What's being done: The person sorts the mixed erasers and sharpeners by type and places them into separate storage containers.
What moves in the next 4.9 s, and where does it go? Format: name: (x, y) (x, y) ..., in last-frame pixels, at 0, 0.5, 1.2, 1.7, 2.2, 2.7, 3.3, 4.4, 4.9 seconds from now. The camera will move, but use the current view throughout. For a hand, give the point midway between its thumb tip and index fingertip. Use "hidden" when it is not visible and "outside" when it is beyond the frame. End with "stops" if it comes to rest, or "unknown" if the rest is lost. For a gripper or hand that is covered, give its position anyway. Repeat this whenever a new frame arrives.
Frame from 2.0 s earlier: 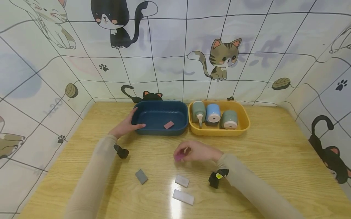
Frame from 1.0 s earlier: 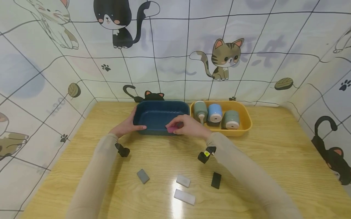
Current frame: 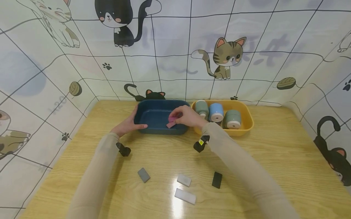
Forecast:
magenta eraser: (172, 119) (172, 115) (170, 115) (174, 116) (184, 118) stops
right hand: (174, 119) (172, 115) (171, 115) (175, 116) (177, 114) (178, 115) (179, 116) (182, 122) (182, 126)

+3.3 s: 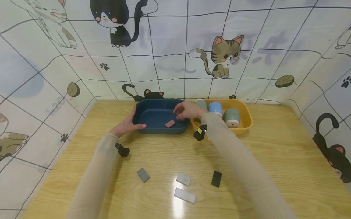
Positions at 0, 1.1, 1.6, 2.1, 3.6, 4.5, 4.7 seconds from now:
right hand: (178, 116) (181, 122) (181, 125) (182, 131) (185, 149) (189, 162) (188, 165)

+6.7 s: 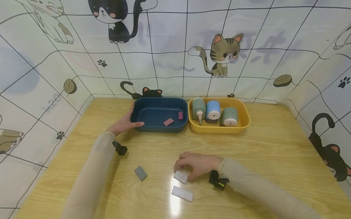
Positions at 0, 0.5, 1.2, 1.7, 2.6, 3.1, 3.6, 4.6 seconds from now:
short white eraser: (180, 176) (180, 173) (181, 167) (181, 161) (177, 151) (173, 144) (169, 139) (165, 129)
right hand: (184, 177) (184, 174) (183, 167) (184, 163) (181, 152) (176, 145) (173, 139) (169, 129)

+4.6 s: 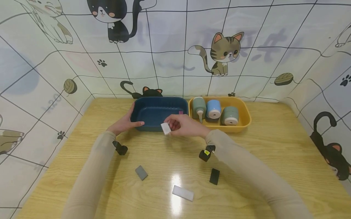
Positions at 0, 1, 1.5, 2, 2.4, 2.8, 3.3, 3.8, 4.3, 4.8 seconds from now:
short white eraser: (166, 128) (162, 121) (163, 118) (163, 116) (165, 114) (167, 112) (162, 113) stops
right hand: (169, 129) (165, 121) (166, 118) (166, 116) (168, 113) (170, 112) (170, 111) (169, 113) (173, 114) (171, 119)

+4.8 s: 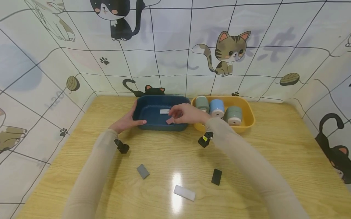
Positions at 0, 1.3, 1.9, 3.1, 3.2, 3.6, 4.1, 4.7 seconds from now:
long white eraser: (184, 193) (184, 193) (184, 193) (183, 194) (183, 194) (183, 194) (180, 187) (177, 176)
right hand: (174, 119) (172, 142) (177, 158) (185, 195) (185, 196) (184, 194) (181, 189) (178, 178)

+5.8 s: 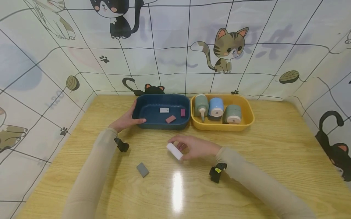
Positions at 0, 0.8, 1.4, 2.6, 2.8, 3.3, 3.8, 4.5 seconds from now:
long white eraser: (175, 151) (174, 139) (172, 129) (170, 116) (169, 115) (168, 113) (165, 115) (162, 118)
right hand: (176, 152) (176, 139) (173, 129) (172, 117) (171, 115) (170, 114) (166, 114) (163, 113)

